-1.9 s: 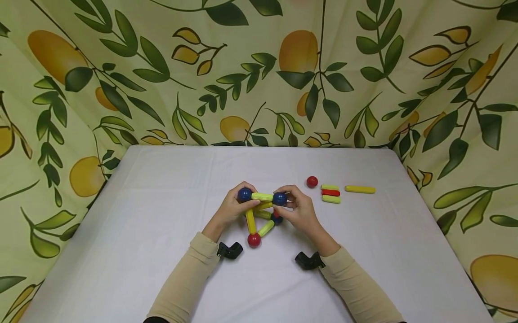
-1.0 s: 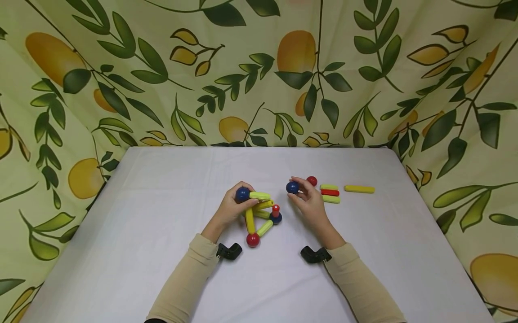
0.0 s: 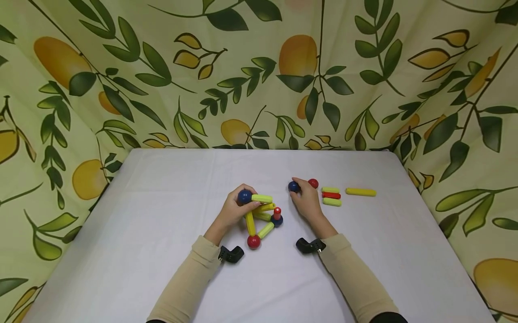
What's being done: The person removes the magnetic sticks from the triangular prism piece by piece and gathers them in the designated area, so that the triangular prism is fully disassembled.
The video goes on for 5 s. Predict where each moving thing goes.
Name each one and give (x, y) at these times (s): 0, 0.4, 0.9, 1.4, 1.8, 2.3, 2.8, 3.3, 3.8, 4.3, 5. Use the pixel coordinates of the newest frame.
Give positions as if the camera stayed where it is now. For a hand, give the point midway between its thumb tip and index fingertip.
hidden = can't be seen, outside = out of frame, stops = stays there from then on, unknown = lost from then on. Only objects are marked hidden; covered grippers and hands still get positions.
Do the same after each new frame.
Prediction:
short red magnetic stick: (278, 214) (278, 214) (278, 214) (278, 214) (278, 214) (277, 213) (283, 212) (287, 205) (306, 204) (327, 206) (331, 206)
right hand: (294, 185) (295, 185) (296, 181) (286, 191) (281, 206) (278, 212) (286, 213) (294, 204) (314, 203) (337, 207) (344, 208)

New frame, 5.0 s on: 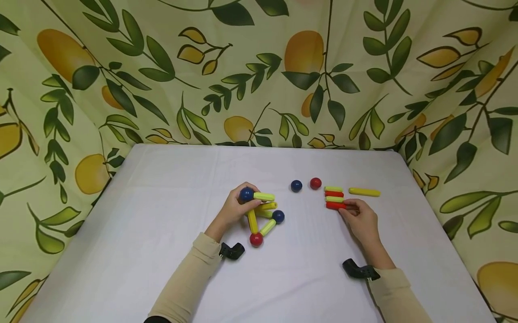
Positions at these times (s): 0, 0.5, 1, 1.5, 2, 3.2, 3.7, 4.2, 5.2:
short lime magnetic stick: (264, 196) (264, 196) (264, 196) (264, 196) (264, 196) (285, 187) (318, 201) (331, 211) (335, 213)
right hand: (347, 207) (353, 203) (339, 201) (302, 199) (275, 197) (292, 189) (327, 202) (341, 212) (348, 214)

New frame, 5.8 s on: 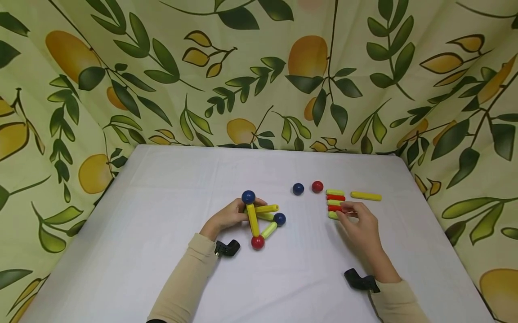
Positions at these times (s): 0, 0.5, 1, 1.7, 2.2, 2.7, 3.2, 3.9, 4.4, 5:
long yellow magnetic stick: (266, 209) (266, 209) (268, 210) (271, 209) (294, 196) (343, 191) (369, 201) stops
right hand: (344, 212) (295, 212) (275, 213) (283, 210) (308, 196) (358, 192) (386, 204) (387, 205) (390, 201) (355, 190)

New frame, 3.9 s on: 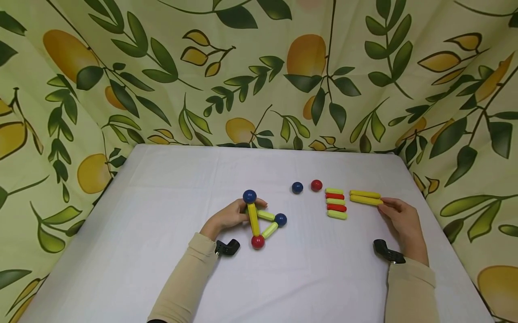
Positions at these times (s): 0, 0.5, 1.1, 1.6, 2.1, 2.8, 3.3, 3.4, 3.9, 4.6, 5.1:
blue magnetic ball: (281, 220) (281, 220) (281, 220) (281, 220) (281, 219) (280, 219) (285, 214) (289, 210) (308, 198) stops
right hand: (385, 204) (389, 200) (353, 188) (302, 204) (281, 221) (277, 222) (283, 215) (287, 210) (307, 196) (309, 193) (291, 197)

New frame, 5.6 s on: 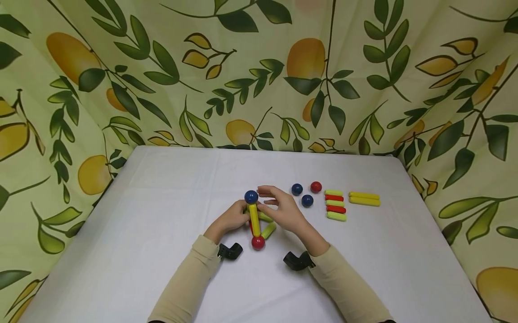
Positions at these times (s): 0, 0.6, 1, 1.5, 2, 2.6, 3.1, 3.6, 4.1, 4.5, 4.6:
blue magnetic ball: (251, 196) (253, 196) (257, 190) (279, 194) stops
short lime magnetic stick: hidden hidden (251, 201) (251, 201) (251, 201) (251, 201) (251, 201) (255, 203) (258, 205) stops
right hand: (260, 198) (253, 197) (258, 190) (279, 195) (282, 198) (283, 195) (273, 196) (254, 205) (261, 205) stops

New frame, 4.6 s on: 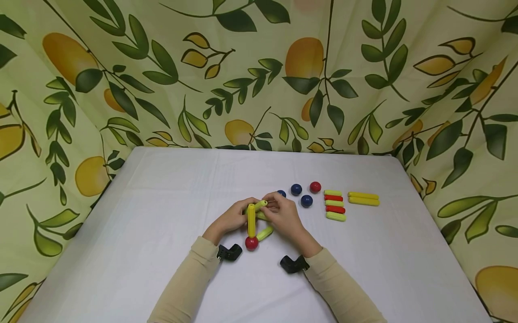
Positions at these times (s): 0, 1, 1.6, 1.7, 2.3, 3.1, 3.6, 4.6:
short lime magnetic stick: (261, 205) (282, 198) (332, 216) (334, 217) (336, 222) stops
right hand: (264, 206) (289, 198) (340, 217) (342, 219) (347, 224) (349, 219) (319, 215) (253, 208)

